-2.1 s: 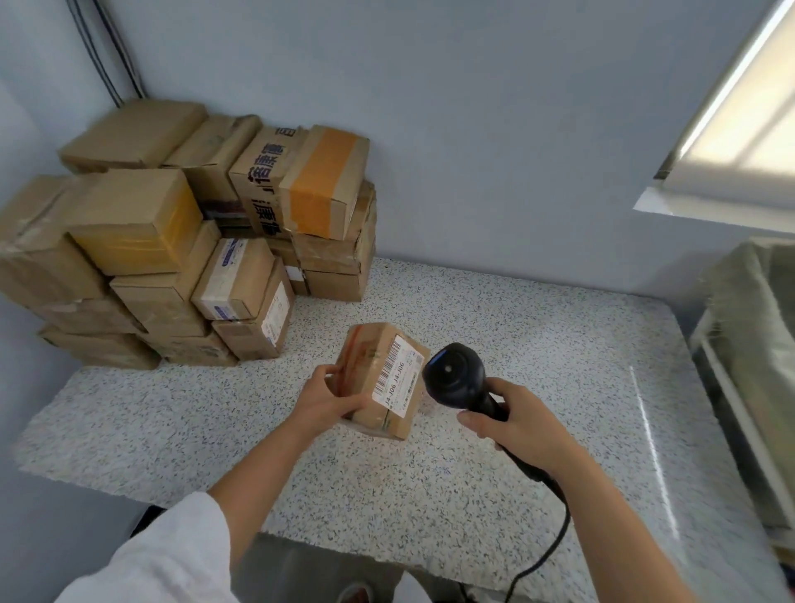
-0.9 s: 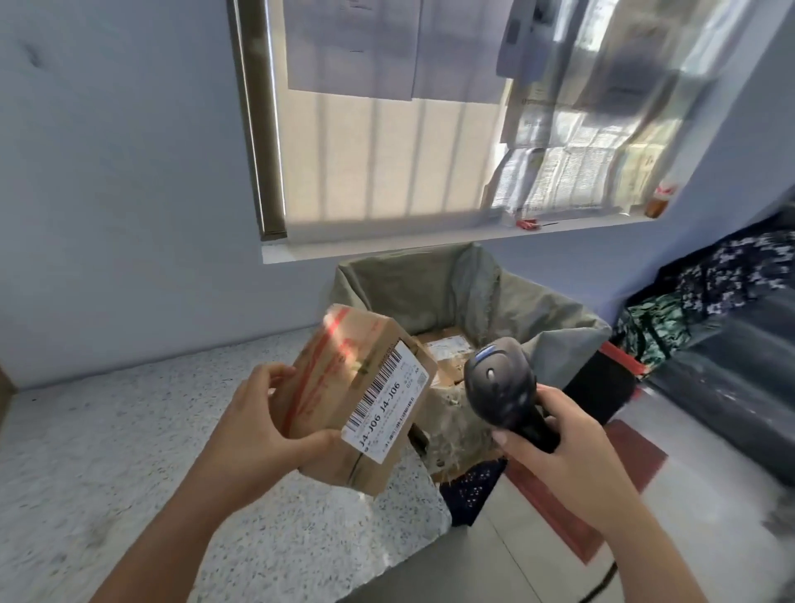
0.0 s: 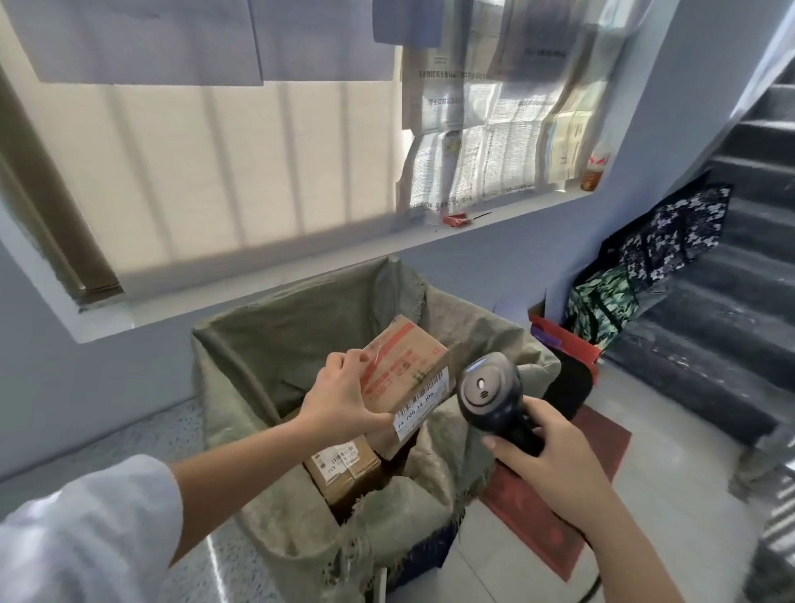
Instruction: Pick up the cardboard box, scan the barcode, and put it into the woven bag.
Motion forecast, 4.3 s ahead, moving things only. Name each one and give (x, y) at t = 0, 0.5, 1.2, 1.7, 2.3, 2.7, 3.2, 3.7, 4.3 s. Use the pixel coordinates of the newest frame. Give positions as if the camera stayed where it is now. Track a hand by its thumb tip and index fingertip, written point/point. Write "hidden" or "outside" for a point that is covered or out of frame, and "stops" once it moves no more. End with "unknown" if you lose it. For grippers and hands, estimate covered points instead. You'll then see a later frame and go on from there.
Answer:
black handheld barcode scanner: (498, 402) (492, 348) (479, 348) (477, 360) (430, 368) (355, 425) outside outside hidden
cardboard box with red-printed tape: (402, 383) (416, 366) (423, 416) (420, 433) (403, 452) (403, 452) (403, 452) hidden hidden
left hand: (396, 414)/(373, 353) (416, 402)/(389, 356) (420, 451)/(404, 405) (406, 475)/(408, 422) (404, 418)/(377, 377) (319, 467)/(262, 430) outside unknown
right hand: (481, 440)/(488, 405) (486, 379)/(486, 359) (478, 374)/(477, 355) (474, 386)/(472, 366) (433, 398)/(432, 373) (360, 467)/(357, 432) outside unknown

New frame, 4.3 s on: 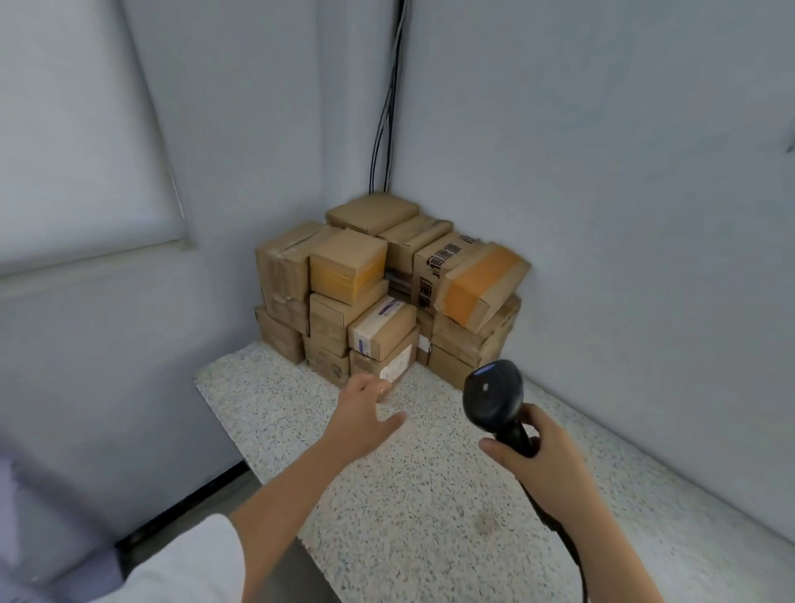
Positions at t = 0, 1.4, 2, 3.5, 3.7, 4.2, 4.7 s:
black handheld barcode scanner: (498, 405) (450, 372) (473, 461) (437, 468) (430, 472) (418, 469) (418, 467)
small cardboard box with blue-printed tape: (383, 326) (401, 345) (417, 473) (387, 448) (391, 447) (396, 447) (398, 444)
left hand: (405, 410)/(390, 384) (395, 380)/(380, 346) (401, 488)/(397, 475) (397, 492)/(351, 439) (394, 488)/(351, 447) (380, 491)/(362, 436) (379, 485)/(363, 441)
right hand: (475, 441)/(495, 412) (428, 392)/(447, 378) (452, 482)/(470, 469) (419, 493)/(434, 476) (414, 498)/(426, 479) (404, 495)/(415, 479) (407, 492)/(416, 479)

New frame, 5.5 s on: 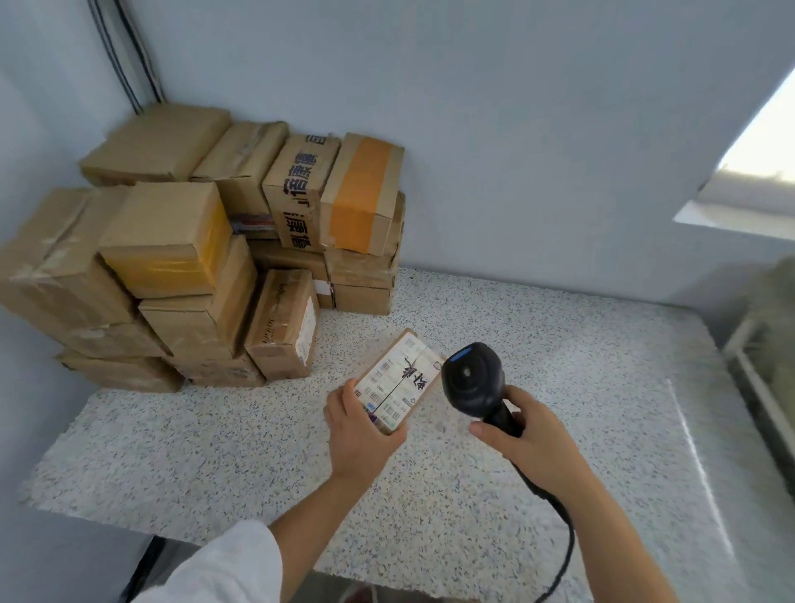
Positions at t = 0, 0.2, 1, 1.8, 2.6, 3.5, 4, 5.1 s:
black handheld barcode scanner: (481, 389) (565, 394) outside outside outside outside outside outside
small cardboard box with blue-printed tape: (399, 380) (460, 370) outside outside outside outside outside outside
left hand: (405, 422)/(350, 379) (463, 414)/(409, 349) outside outside outside outside outside outside
right hand: (465, 423)/(477, 396) (537, 426)/(563, 398) outside outside outside outside outside outside

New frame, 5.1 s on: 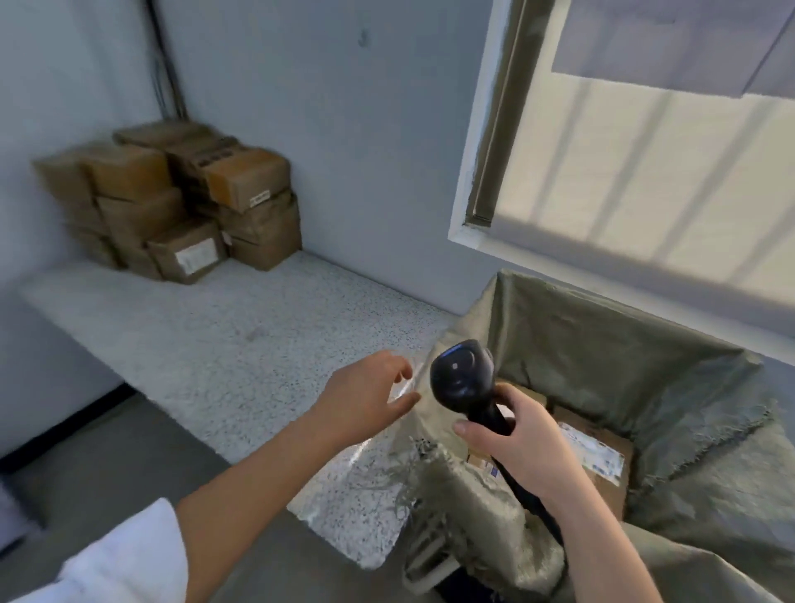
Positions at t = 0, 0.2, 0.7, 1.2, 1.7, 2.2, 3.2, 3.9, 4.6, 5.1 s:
black handheld barcode scanner: (470, 387) (377, 368) (152, 330) (120, 255) (132, 229) (146, 223) (176, 239) (162, 260) stops
brown cardboard box with white label: (188, 251) (188, 251) (188, 251) (188, 251) (188, 251) (188, 239) (210, 293) (214, 303) (214, 296) (221, 294)
left hand: (424, 387)/(416, 367) (340, 396)/(334, 369) (85, 364)/(101, 339) (81, 307)/(91, 285) (112, 265)/(116, 254) (172, 248)/(163, 232) (172, 276)/(178, 275) (190, 314)/(168, 288) (198, 313)/(175, 278) (199, 313)/(182, 277)
right hand: (450, 421)/(466, 393) (355, 401)/(375, 370) (129, 358)/(154, 334) (101, 274)/(123, 261) (113, 242)/(134, 234) (127, 236)/(144, 228) (159, 250)/(172, 243) (149, 271)/(155, 269) stops

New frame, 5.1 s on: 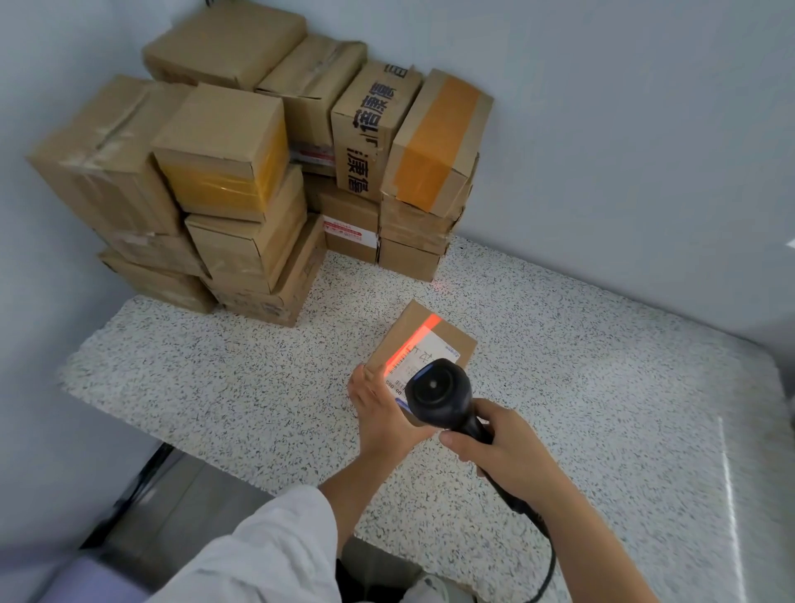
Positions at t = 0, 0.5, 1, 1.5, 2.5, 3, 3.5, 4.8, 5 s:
black handheld barcode scanner: (446, 402) (452, 400) (495, 398) (604, 441) outside hidden hidden outside outside
brown cardboard box with white label: (419, 357) (423, 357) (424, 383) (445, 391) outside outside outside outside outside
left hand: (439, 418)/(387, 360) (440, 424)/(392, 360) (422, 452)/(388, 352) (445, 448)/(410, 369) outside outside outside outside outside
right hand: (437, 435)/(448, 429) (443, 433)/(455, 424) (485, 433)/(495, 420) (587, 483)/(594, 459) outside unknown

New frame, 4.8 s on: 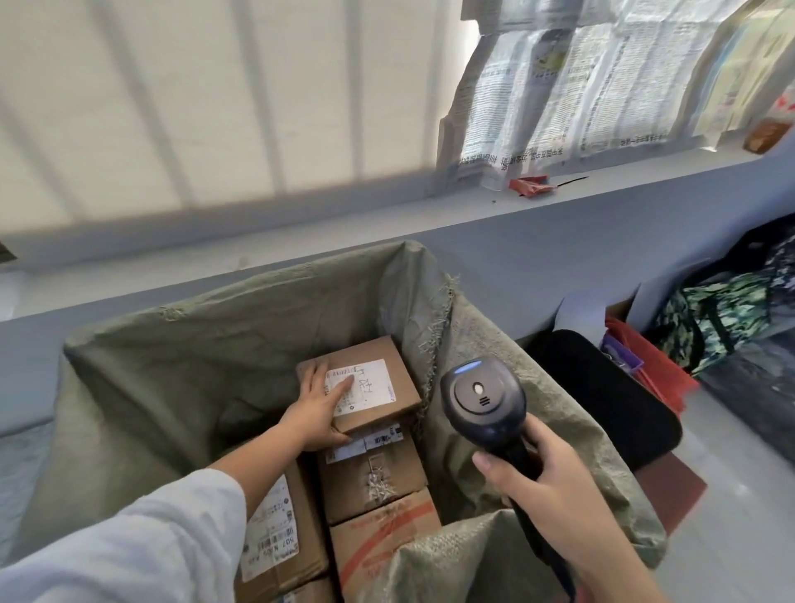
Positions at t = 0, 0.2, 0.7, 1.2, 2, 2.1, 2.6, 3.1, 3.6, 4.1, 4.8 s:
black handheld barcode scanner: (491, 413) (484, 416) (426, 488) hidden hidden hidden hidden hidden hidden hidden hidden
brown cardboard box with white label: (361, 385) (360, 388) (350, 423) (350, 423) hidden hidden hidden hidden hidden hidden hidden
left hand: (351, 435)/(350, 365) (356, 438)/(345, 368) (287, 491)/(262, 429) outside unknown
right hand: (466, 455)/(475, 437) (459, 454)/(470, 438) (403, 545)/(415, 515) unknown

